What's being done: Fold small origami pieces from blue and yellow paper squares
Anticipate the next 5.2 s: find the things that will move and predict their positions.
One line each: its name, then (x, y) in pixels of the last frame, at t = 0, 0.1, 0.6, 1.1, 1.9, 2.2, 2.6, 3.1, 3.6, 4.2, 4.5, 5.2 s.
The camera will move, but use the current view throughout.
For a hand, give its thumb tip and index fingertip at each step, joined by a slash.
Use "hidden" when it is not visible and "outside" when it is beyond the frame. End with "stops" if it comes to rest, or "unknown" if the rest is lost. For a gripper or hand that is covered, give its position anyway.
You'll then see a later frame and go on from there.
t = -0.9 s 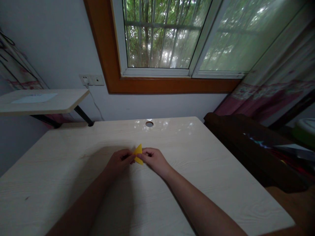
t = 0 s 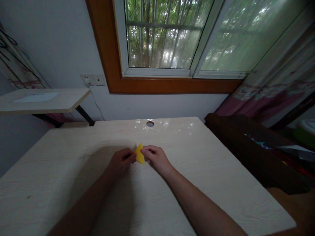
yellow origami paper: (140, 155) (140, 155) (136, 164) (137, 163) (127, 150) (132, 153) (136, 152) (138, 156) (139, 156) (141, 153) (147, 146) (141, 153)
left hand: (136, 155)/(135, 160) (136, 155)/(135, 160) (136, 155)/(135, 156) (135, 154)/(133, 157) (121, 144)/(122, 144) (127, 146)/(128, 148) (128, 148)/(129, 150) (136, 154)/(134, 156) (135, 154)/(135, 156) (134, 152)/(134, 156) (131, 150)/(131, 153) (135, 153)/(135, 157)
right hand: (142, 150)/(140, 153) (142, 150)/(140, 153) (138, 158)/(137, 161) (137, 157)/(137, 160) (145, 148)/(143, 151) (139, 155)/(138, 153) (144, 150)/(143, 152) (143, 153)/(143, 155) (141, 155)/(140, 156) (144, 150)/(145, 153) (152, 143)/(153, 148) (143, 151)/(143, 152)

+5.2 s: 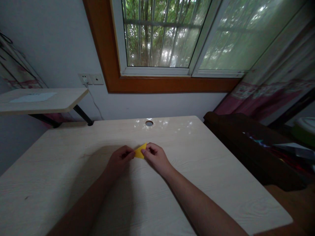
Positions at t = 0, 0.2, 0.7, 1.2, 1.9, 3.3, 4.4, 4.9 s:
yellow origami paper: (140, 152) (140, 156) (137, 159) (135, 153) (134, 156) (134, 158) (140, 151) (137, 156)
right hand: (142, 150)/(142, 151) (143, 150)/(143, 145) (139, 155)/(138, 156) (149, 146)/(148, 148) (141, 154)/(135, 151) (140, 154)/(140, 160) (144, 146)/(143, 155) (141, 152)/(140, 154)

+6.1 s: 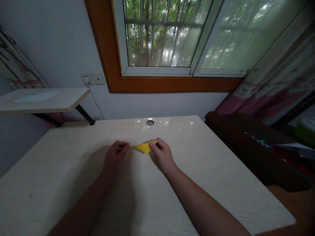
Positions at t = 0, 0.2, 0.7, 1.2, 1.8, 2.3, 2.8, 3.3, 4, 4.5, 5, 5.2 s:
yellow origami paper: (145, 147) (141, 152) (140, 153) (137, 154) (138, 150) (138, 155) (142, 149) (140, 150) (137, 152) (137, 151) (137, 148) (138, 152)
left hand: (128, 146)/(128, 146) (134, 151)/(135, 149) (136, 153)/(136, 154) (136, 154)/(137, 156) (132, 151)/(133, 153) (136, 153)/(137, 155) (131, 151)/(133, 153) (132, 150)/(134, 146) (136, 153)/(137, 154) (135, 153)/(136, 155) (132, 150)/(133, 151) (134, 152)/(135, 153)
right hand: (151, 143)/(149, 145) (147, 147)/(145, 149) (144, 151)/(142, 149) (142, 155)/(139, 154) (151, 145)/(148, 142) (142, 154)/(140, 154) (151, 145)/(148, 147) (147, 148)/(144, 150) (141, 154)/(139, 152) (142, 153)/(141, 152) (151, 145)/(148, 143) (144, 152)/(142, 149)

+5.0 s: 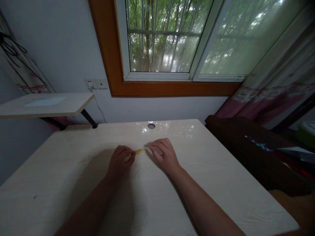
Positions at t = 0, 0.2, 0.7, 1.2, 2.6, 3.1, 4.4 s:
yellow origami paper: (139, 151) (140, 155) (141, 156) (148, 146) (138, 150) (142, 153) (142, 152)
left hand: (134, 153)/(135, 154) (136, 155)/(137, 156) (136, 155)/(138, 156) (127, 149)/(129, 150) (132, 152)/(133, 154) (136, 155)/(137, 155) (136, 154)/(134, 143)
right hand: (152, 148)/(150, 146) (146, 154)/(143, 152) (147, 154)/(144, 154) (156, 145)/(154, 147) (159, 143)/(157, 144) (148, 151)/(146, 152) (151, 148)/(148, 149)

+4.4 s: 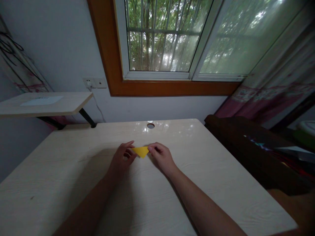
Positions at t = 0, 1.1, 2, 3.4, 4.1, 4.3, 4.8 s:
yellow origami paper: (141, 151) (141, 156) (142, 156) (138, 155) (136, 155) (134, 153) (138, 151)
left hand: (135, 154)/(134, 142) (141, 161)/(141, 151) (141, 162)/(143, 152) (134, 153)/(132, 158) (132, 152)/(132, 148) (132, 150)/(131, 147) (136, 157)/(136, 148)
right hand: (150, 148)/(147, 149) (148, 150)/(146, 152) (148, 150)/(146, 152) (144, 158)/(145, 142) (148, 157)/(139, 156) (146, 160)/(138, 154) (145, 153)/(143, 154)

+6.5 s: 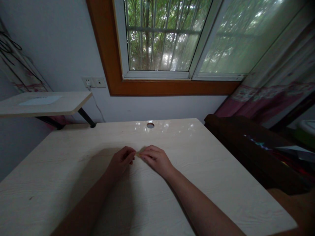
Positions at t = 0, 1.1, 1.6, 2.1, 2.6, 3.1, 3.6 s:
yellow origami paper: (137, 155) (140, 156) (140, 154) (140, 158) (147, 146) (141, 156) (140, 157)
left hand: (134, 153)/(135, 154) (136, 156)/(136, 159) (133, 154)/(134, 156) (137, 156)/(138, 158) (128, 150)/(128, 152) (136, 155)/(138, 154) (137, 156)/(138, 157)
right hand: (143, 157)/(139, 155) (144, 155)/(143, 155) (150, 147)/(148, 146) (143, 156)/(141, 157) (154, 145)/(152, 147) (145, 154)/(143, 155) (143, 157)/(141, 156)

